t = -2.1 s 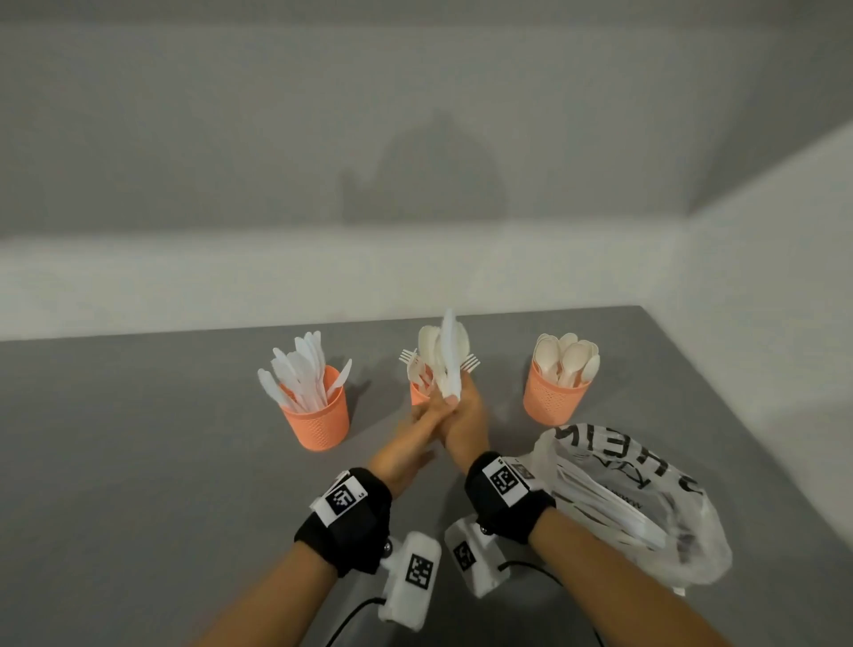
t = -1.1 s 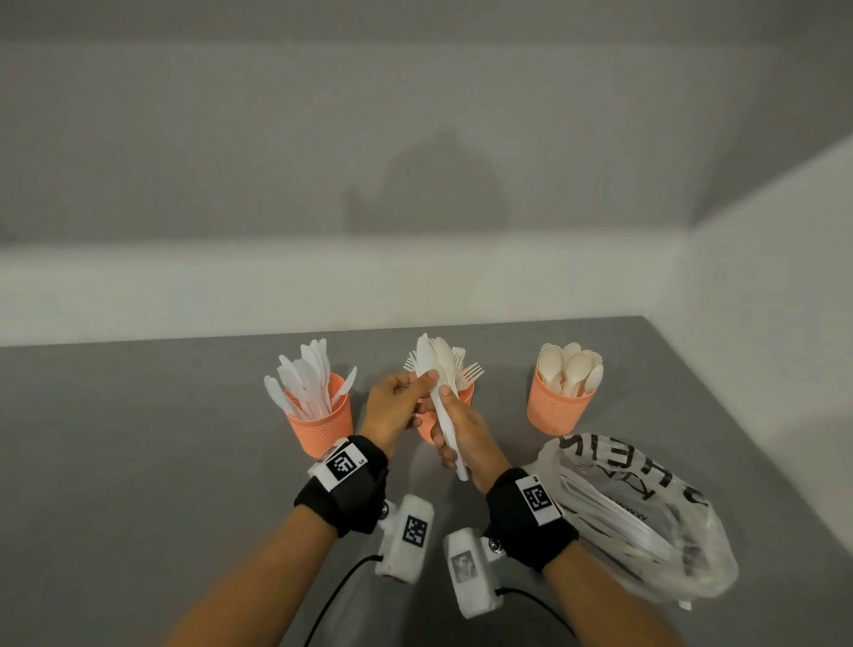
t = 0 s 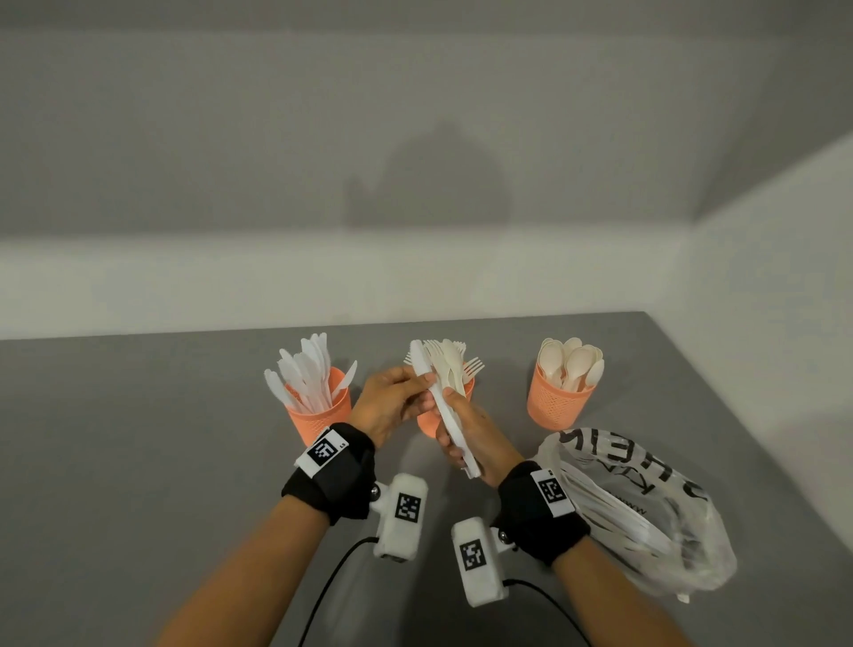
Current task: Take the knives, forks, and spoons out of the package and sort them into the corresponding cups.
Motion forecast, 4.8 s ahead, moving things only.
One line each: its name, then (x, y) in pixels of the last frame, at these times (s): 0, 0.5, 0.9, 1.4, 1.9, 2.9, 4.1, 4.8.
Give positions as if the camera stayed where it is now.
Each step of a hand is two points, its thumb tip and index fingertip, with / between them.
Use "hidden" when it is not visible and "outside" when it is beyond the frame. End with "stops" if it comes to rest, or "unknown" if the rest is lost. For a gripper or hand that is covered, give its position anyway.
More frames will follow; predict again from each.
bunch of white plastic cutlery: (449, 400) (465, 400) (448, 399) (451, 399) (458, 401) (476, 404) (473, 402) (479, 391)
white plastic knife: (444, 407) (357, 348) hidden hidden hidden hidden hidden hidden
small bunch of plastic forks: hidden hidden hidden hidden hidden (428, 387) (430, 374) (441, 359)
left hand: (432, 376)/(435, 377) (340, 323)/(323, 299) (300, 351)/(292, 312) (331, 366)/(316, 337) (445, 380)/(440, 394) (459, 381)/(465, 398) (457, 354)/(462, 371) (468, 358)/(467, 357)
right hand: (446, 386)/(435, 416) (453, 392)/(442, 402) (443, 386)/(422, 397) (451, 387)/(429, 404) (450, 395)/(435, 401) (472, 399)/(450, 421) (484, 388)/(453, 410) (459, 403)/(460, 409)

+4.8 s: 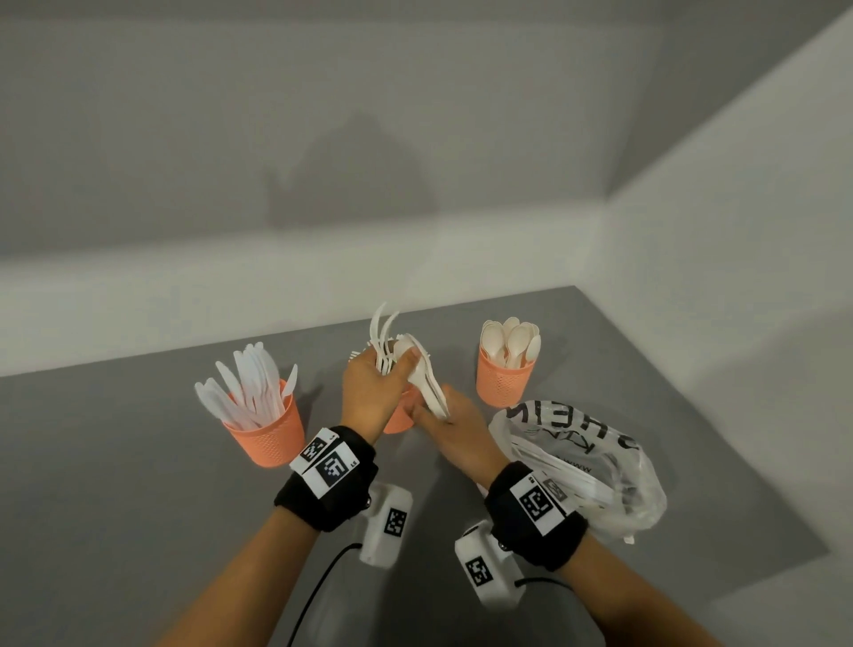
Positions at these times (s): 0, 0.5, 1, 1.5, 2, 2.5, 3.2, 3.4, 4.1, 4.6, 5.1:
translucent printed plastic bag: (581, 467) (581, 467) (581, 467) (581, 467) (581, 467) (581, 467) (561, 471) (563, 483) (551, 475) stops
bunch of white plastic cutlery: (424, 380) (484, 323) (562, 297) (520, 331) (512, 341) hidden hidden hidden hidden hidden hidden
small bunch of plastic forks: (384, 354) (462, 281) (343, 293) (357, 331) (378, 357) hidden hidden hidden hidden hidden hidden
left hand: (411, 349)/(409, 349) (500, 288)/(476, 275) (344, 260)/(363, 302) (358, 301)/(381, 339) (386, 340)/(369, 313) (417, 349)/(398, 350) (518, 401)/(517, 403) (523, 460)/(521, 433) (509, 445)/(513, 410) (503, 428)/(502, 402) (503, 440)/(502, 414)
right hand: (405, 395)/(407, 401) (470, 331)/(458, 303) (538, 274)/(545, 293) (502, 314)/(505, 334) (492, 339)/(488, 326) (473, 360)/(513, 322) (533, 454)/(550, 469) (550, 501)/(539, 449) (540, 471)/(524, 449) (541, 473)/(526, 444) (528, 473)/(516, 452)

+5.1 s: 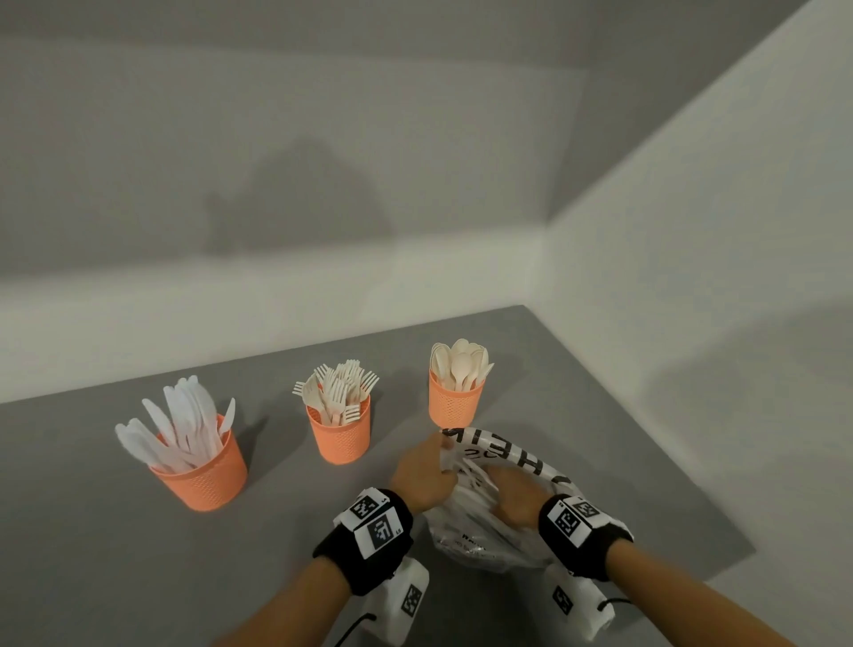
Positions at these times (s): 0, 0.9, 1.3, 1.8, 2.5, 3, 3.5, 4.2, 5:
bunch of white plastic cutlery: (477, 480) (495, 476) (477, 462) (466, 398) (355, 391) (348, 394) (375, 385) (353, 415) (351, 418)
bunch of white plastic knives: hidden hidden hidden hidden hidden hidden hidden (345, 396) (181, 389)
left hand: (451, 466)/(451, 438) (430, 463)/(430, 440) (426, 460)/(425, 439) (418, 416)/(446, 442) (347, 421)/(357, 451) (349, 412)/(361, 445) (349, 422)/(348, 444) (336, 386)/(330, 396) (168, 357)/(90, 310)
right hand: (478, 497)/(466, 476) (485, 503)/(477, 473) (463, 479)/(465, 470) (448, 349)/(454, 365) (314, 409)/(316, 392) (308, 394)/(310, 394) (349, 401)/(348, 386) (329, 411)/(328, 427) (322, 417)/(320, 414)

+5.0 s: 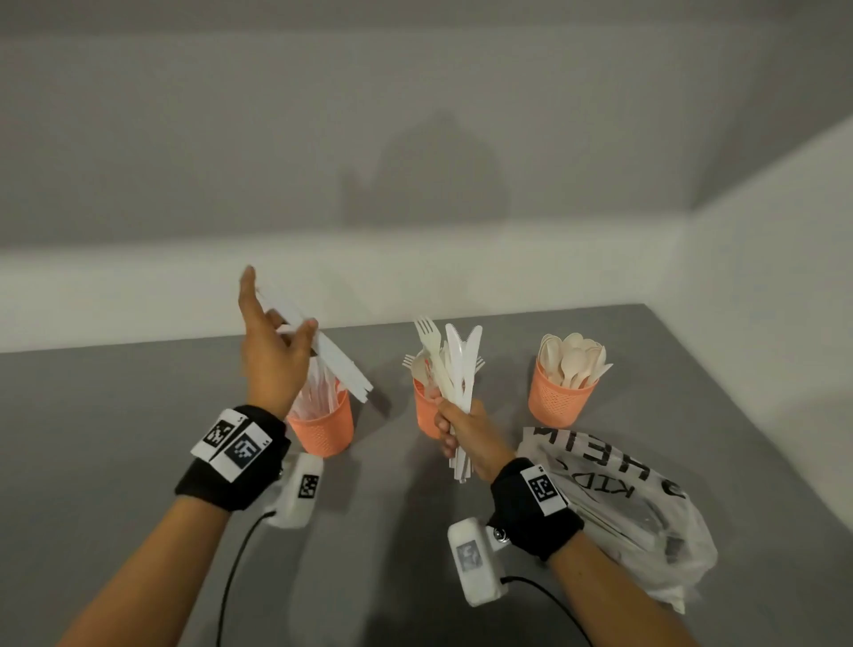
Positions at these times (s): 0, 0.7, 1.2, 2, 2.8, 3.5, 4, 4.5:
bunch of white plastic cutlery: (458, 398) (448, 400) (448, 382) (453, 395) (461, 390) (458, 395) (475, 394) (461, 381)
pair of white plastic knives: (464, 394) (450, 396) (447, 373) (408, 369) hidden hidden hidden hidden
small bunch of plastic forks: hidden hidden hidden hidden hidden (436, 369) (393, 367) (441, 376)
left hand: (310, 317)/(257, 269) (327, 378)/(315, 359) (467, 368)/(442, 359) (398, 330)/(402, 337) (311, 385)/(304, 349) (429, 355)/(430, 358) (384, 332)/(404, 334) (464, 376)/(468, 374)
right hand: (432, 392)/(429, 389) (422, 393)/(417, 398) (429, 397)/(441, 369) (435, 378)/(421, 384) (453, 387)/(436, 391) (444, 389)/(438, 394) (462, 385)/(450, 377) (446, 393)/(450, 369)

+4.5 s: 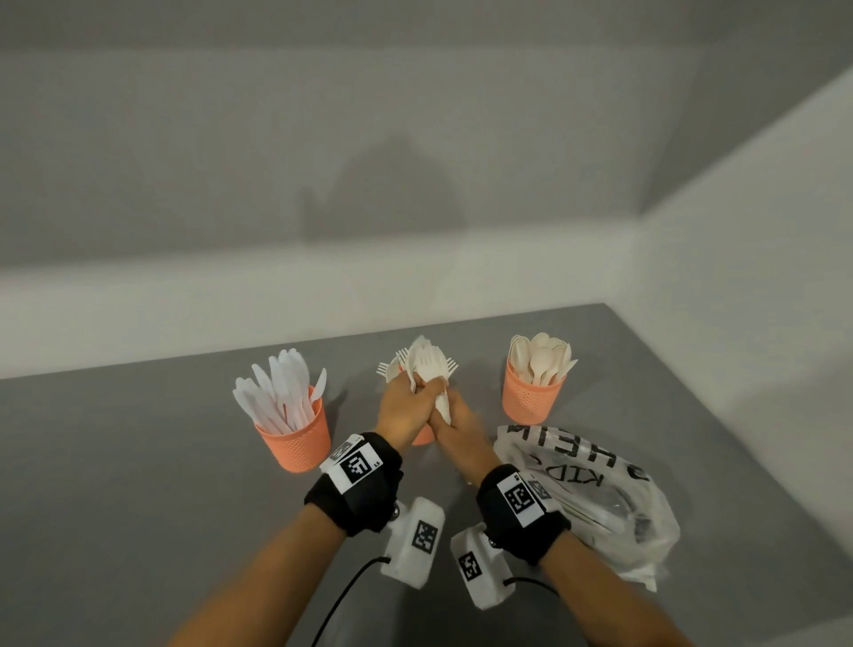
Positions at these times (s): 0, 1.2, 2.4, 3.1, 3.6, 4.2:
bunch of white plastic cutlery: (436, 384) (444, 381) (568, 343) (550, 364) hidden hidden
small bunch of plastic forks: (416, 380) (408, 387) (385, 343) (397, 361) hidden hidden
left hand: (439, 379)/(442, 377) (421, 369)/(435, 388) (387, 320)/(416, 341) (398, 346)/(394, 354) (414, 349)/(413, 315) (458, 345)/(434, 316)
right hand: (421, 397)/(424, 373) (442, 374)/(425, 377) (556, 345)/(551, 329) (553, 366)/(546, 343) (526, 353)/(539, 334) (520, 356)/(522, 346)

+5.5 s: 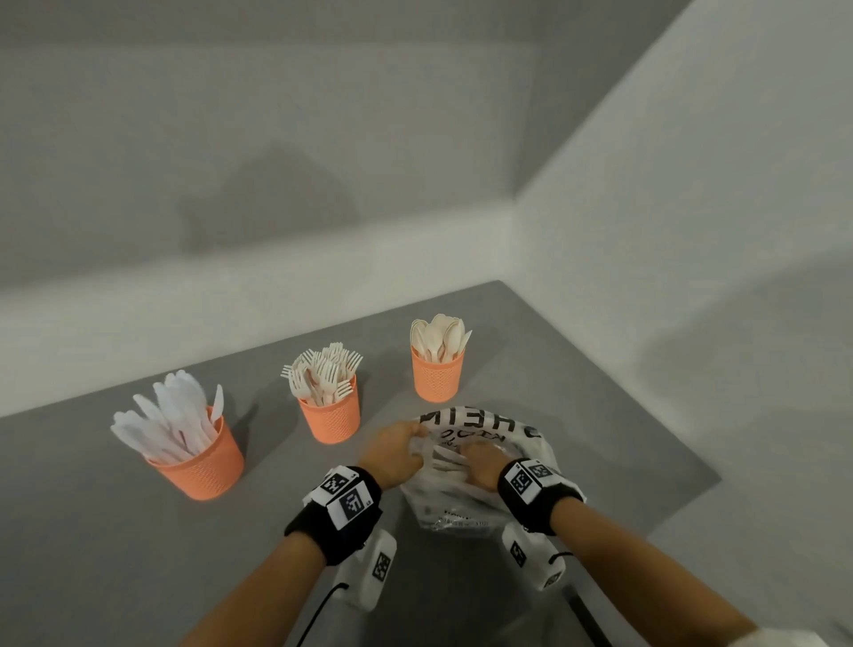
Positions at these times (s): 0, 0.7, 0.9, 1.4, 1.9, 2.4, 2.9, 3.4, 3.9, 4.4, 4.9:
translucent printed plastic bag: (476, 474) (471, 479) (471, 479) (470, 471) (470, 467) (469, 471) (468, 456) stops
bunch of white plastic cutlery: hidden (449, 466) (446, 471) (458, 461) (460, 457) (483, 396) (382, 371) (336, 383) (307, 384) (332, 396) (339, 395)
left hand: (416, 455)/(426, 432) (411, 466)/(415, 442) (404, 466)/(418, 442) (392, 449)/(405, 430) (391, 446)/(409, 446) (420, 409)/(424, 421) (337, 412)/(382, 433) (341, 387)/(345, 400) (319, 357)/(313, 369) (308, 364)/(293, 367) (286, 366)/(285, 378)
right hand: (463, 472)/(461, 458) (444, 478)/(444, 458) (438, 468)/(436, 459) (467, 476)/(458, 464) (457, 465)/(452, 450) (453, 376)/(461, 392) (364, 340)/(365, 360) (306, 391)/(311, 407) (309, 425)/(291, 412) (315, 377)/(307, 410) (318, 388)/(306, 408)

